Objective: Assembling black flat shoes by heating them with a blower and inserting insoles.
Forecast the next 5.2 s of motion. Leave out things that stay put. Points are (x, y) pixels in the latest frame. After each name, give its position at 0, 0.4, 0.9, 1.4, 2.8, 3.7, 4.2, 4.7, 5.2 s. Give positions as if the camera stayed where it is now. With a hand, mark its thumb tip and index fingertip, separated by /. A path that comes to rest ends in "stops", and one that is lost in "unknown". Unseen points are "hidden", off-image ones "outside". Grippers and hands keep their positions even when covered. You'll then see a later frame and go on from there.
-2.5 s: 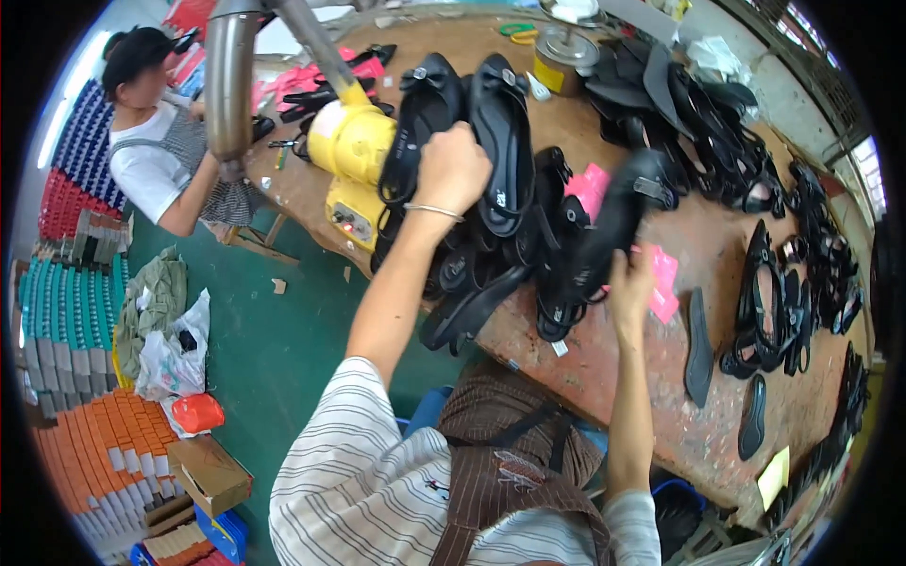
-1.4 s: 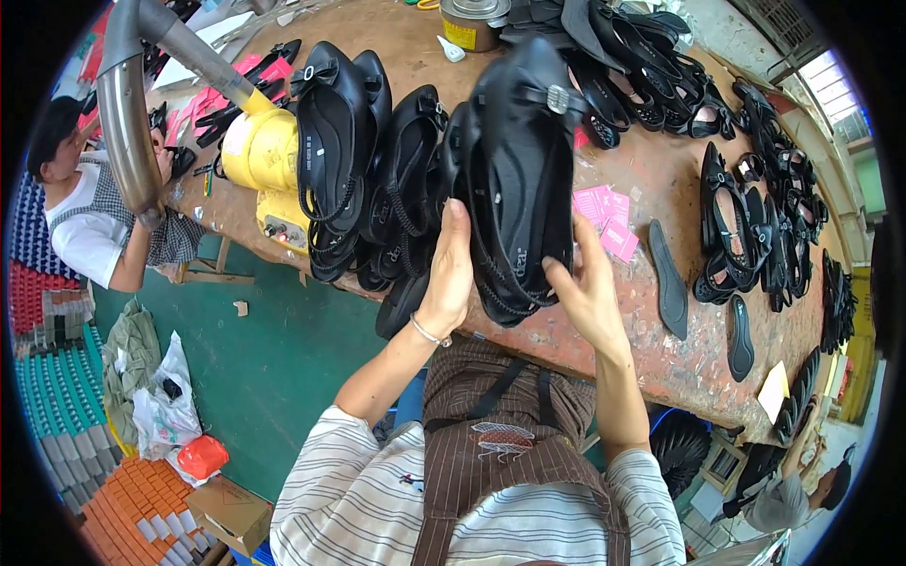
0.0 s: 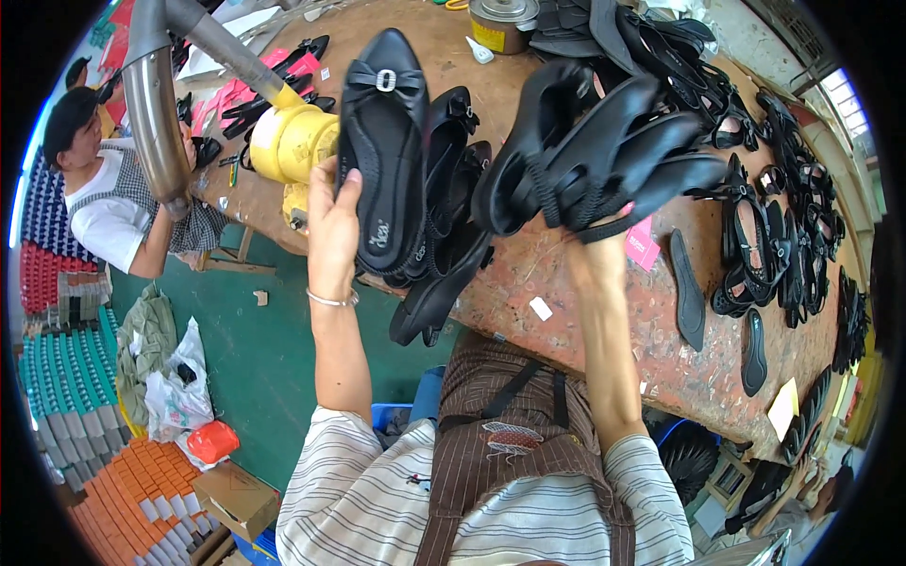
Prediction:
nested stack of black flat shoes: (595, 156) (532, 108) (315, 377) (208, 433) (186, 290) (197, 318) (202, 291) (244, 185) (228, 153)
left hand: (360, 164)/(354, 152) (396, 190)/(433, 171) (323, 313)/(377, 274) (318, 382)/(357, 339) (186, 323)/(200, 288) (255, 316)/(278, 284) (220, 261)/(241, 228) (212, 206)/(235, 200) (316, 242)/(330, 246)
right hand: (588, 184)/(588, 171) (550, 211)/(574, 152) (438, 325)/(389, 281) (351, 323)/(295, 261) (277, 255)/(264, 248) (337, 260)/(327, 270) (521, 207)/(505, 201) (542, 225)/(529, 217) (460, 185)/(473, 196)

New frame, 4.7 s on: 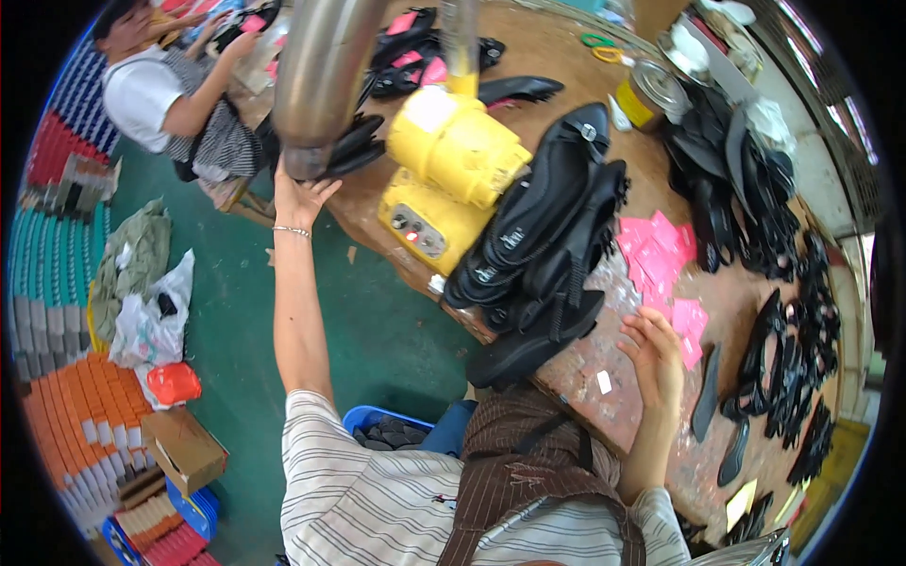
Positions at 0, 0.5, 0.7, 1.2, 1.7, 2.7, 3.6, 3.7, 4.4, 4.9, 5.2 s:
nested stack of black flat shoes: (344, 146) (301, 145) stops
nested stack of black flat shoes: (541, 212) (541, 212) (544, 213) (548, 217) (559, 217) (560, 246) (493, 296) (449, 307) (434, 492) (417, 336) (405, 294)
left hand: (287, 152)/(310, 154) (411, 246)/(418, 253) (460, 259)/(452, 262) (497, 261)/(487, 248) (509, 285)/(495, 251) (512, 278)/(501, 208) (403, 348)/(434, 309) (409, 346)/(436, 302) (347, 404)/(391, 372) (309, 318)/(353, 298) (302, 282)/(353, 268)
right hand: (649, 320)/(638, 308) (580, 249)/(583, 262) (586, 256)/(594, 275) (658, 250)/(655, 272) (574, 227)/(585, 232) (564, 320)/(580, 252) (575, 290)/(641, 226) (528, 335)/(525, 287) (476, 393)/(411, 411) (521, 351)/(504, 350) (493, 297)/(471, 297)

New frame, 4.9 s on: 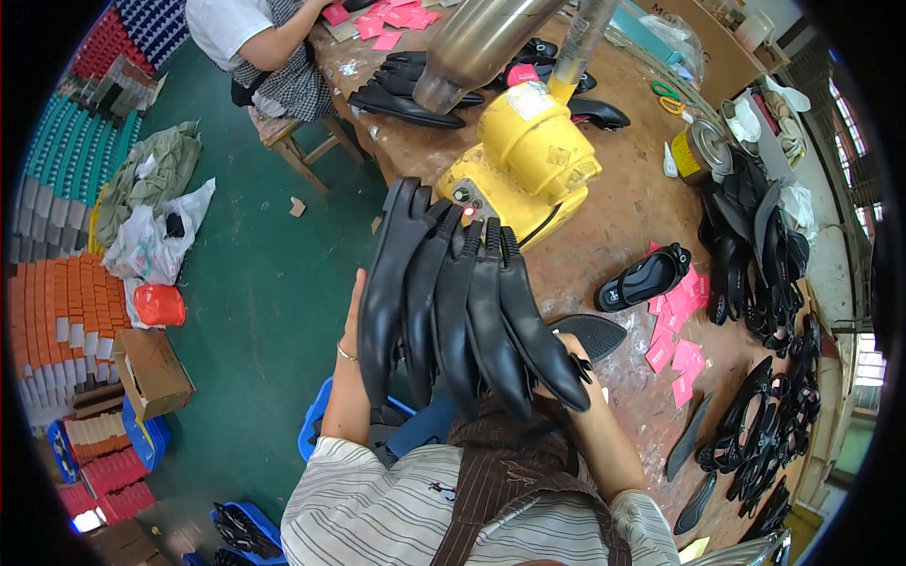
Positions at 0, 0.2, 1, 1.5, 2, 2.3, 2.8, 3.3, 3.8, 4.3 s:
nested stack of black flat shoes: (460, 304) (456, 259) (364, 196) (426, 286) (426, 273) (408, 216) (378, 178) (380, 123) (460, 93) (460, 93)
black flat shoe with bow: (643, 279) (643, 279) (643, 279) (643, 279) (643, 279) (643, 279) (643, 279) (643, 279) (643, 279) (685, 281)
left hand: (343, 267)/(394, 258) (351, 227)/(403, 228) (252, 236)/(302, 200) (346, 317)/(361, 255) (400, 262)/(423, 247) (404, 189)/(435, 181) (357, 190)/(404, 181) (323, 116)/(345, 115) (395, 184)/(394, 179) (535, 370)/(556, 313)
right hand: (539, 348)/(524, 344) (524, 291)/(504, 286) (469, 232)/(451, 223) (455, 309)/(441, 274) (581, 324)/(542, 330) (658, 345)/(639, 339) (657, 346)/(642, 339) (655, 369)/(642, 359) (653, 299)/(644, 309) (674, 307)/(686, 294)

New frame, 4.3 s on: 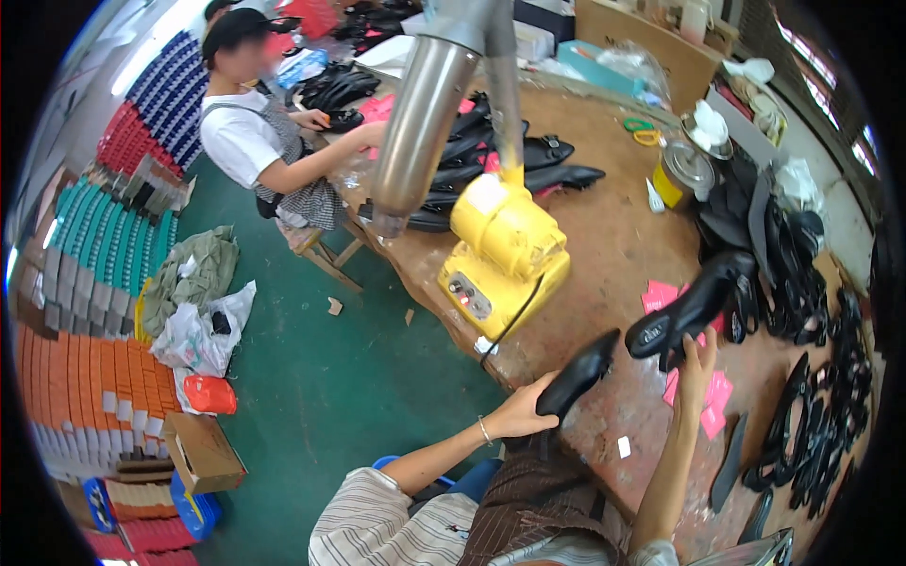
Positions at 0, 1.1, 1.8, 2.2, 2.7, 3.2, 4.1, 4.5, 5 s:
black flat shoe with bow: (691, 306) (384, 347) (338, 274) (320, 229) hidden hidden hidden hidden hidden
black flat shoe with bow: (573, 382) (381, 333) (351, 279) (334, 241) hidden hidden hidden hidden hidden
dark gray insole: (728, 463) (728, 463) (728, 463) (728, 463) (728, 463) (741, 444) (714, 552) (782, 498) (778, 467)
black slingback shoe with buckled bow: hidden hidden hidden hidden hidden hidden (656, 437) (633, 417) (633, 417)
black slingback shoe with buckled bow: hidden hidden hidden hidden hidden hidden (788, 461) (788, 461) (773, 442)
left hand: (555, 422)/(570, 367) (379, 347)/(379, 325) (332, 273)/(329, 264) (306, 219)/(326, 225) (396, 192)/(399, 179) (613, 401)/(622, 387) (667, 424)/(672, 417) (760, 414)/(760, 379) (762, 406)/(764, 367)
right hand: (688, 335)/(699, 317) (581, 400)/(572, 381) (616, 412)/(612, 401) (621, 421)/(617, 409) (631, 436)/(634, 421) (728, 461)/(740, 452) (720, 545)/(721, 533) (794, 501)/(796, 484) (795, 443)/(791, 426)

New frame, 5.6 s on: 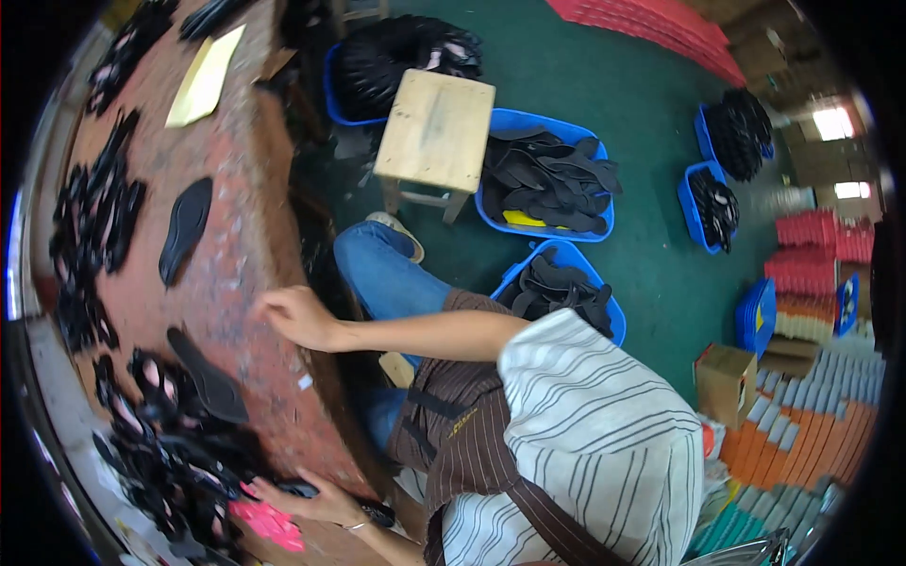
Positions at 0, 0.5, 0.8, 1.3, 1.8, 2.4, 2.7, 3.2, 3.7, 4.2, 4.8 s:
black slingback shoe with buckled bow: (347, 505) (347, 505) (347, 505) (347, 505) (347, 505) (347, 505) (347, 505) (331, 502) (335, 478) (343, 464) (345, 462)
bunch of dark gray insoles: (531, 195) (531, 195) (531, 195) (532, 201) (556, 192) (412, 89) (177, 283) (185, 293) stops
black insole with white logo: hidden hidden hidden hidden hidden hidden hidden hidden (229, 351) (338, 464) (338, 458)
left hand: (288, 471)/(252, 482) (451, 197)/(438, 158) (476, 165)/(468, 139) (481, 166)/(466, 145) (487, 163)/(476, 137) (347, 389)/(317, 375) (376, 493)/(351, 515) (363, 501)/(357, 503) (363, 488)/(354, 486) (368, 499)/(358, 506) (355, 502)/(362, 501)
right hand: (269, 310)/(260, 312) (522, 229)/(529, 231) (522, 191)/(525, 215) (518, 195)/(521, 209) (557, 196)/(563, 200) (451, 84)/(441, 77) (181, 236)/(179, 237) (206, 196)/(215, 166) (223, 344)/(218, 332) (359, 482)/(349, 492) (371, 485)/(363, 495)

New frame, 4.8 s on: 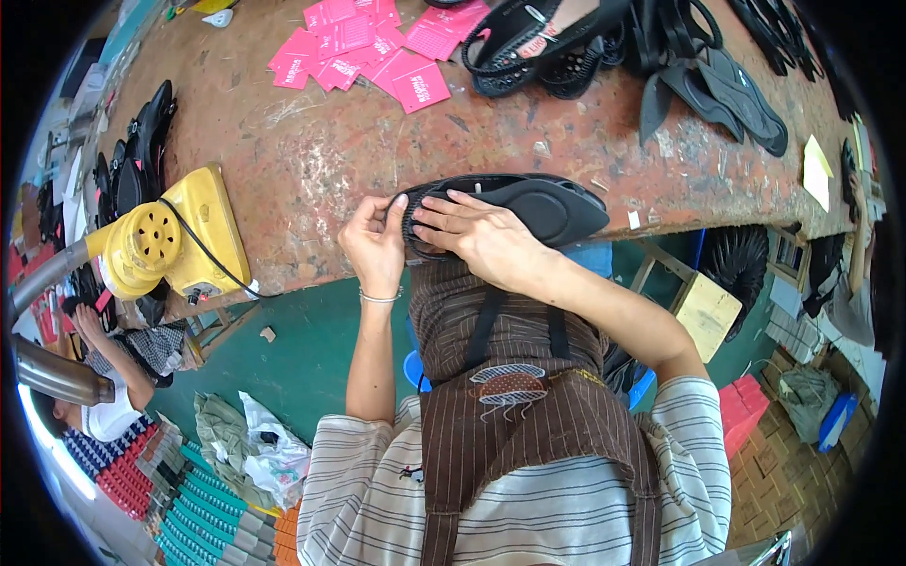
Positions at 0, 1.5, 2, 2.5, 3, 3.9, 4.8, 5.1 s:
black slingback shoe with buckled bow: (498, 216) (541, 177) (544, 160) (296, 228) (297, 240) stops
black insole with white logo: (512, 212) (538, 191) (535, 176) (297, 239) (296, 251) stops
black slingback shoe with buckled bow: (541, 34) (541, 34) (541, 34) (541, 34) (537, 15) (500, 216) (488, 191) (520, 171)
black insole with white logo: hidden hidden hidden (722, 97) (787, 132) (510, 216) (502, 182) (523, 204)
left hand: (398, 197)/(397, 207) (537, 281)/(535, 253) (539, 278)/(541, 249) (333, 310)/(321, 288) (530, 61)/(537, 50) (419, 230)/(400, 209) (413, 228)/(415, 229) (523, 282)/(515, 272)
right hand: (459, 249)/(431, 226) (543, 197)/(559, 153) (539, 167)/(539, 156) (739, 114)/(747, 101) (804, 140)/(801, 123) (471, 242)/(452, 225) (506, 209)/(495, 182) (537, 199)/(534, 181)

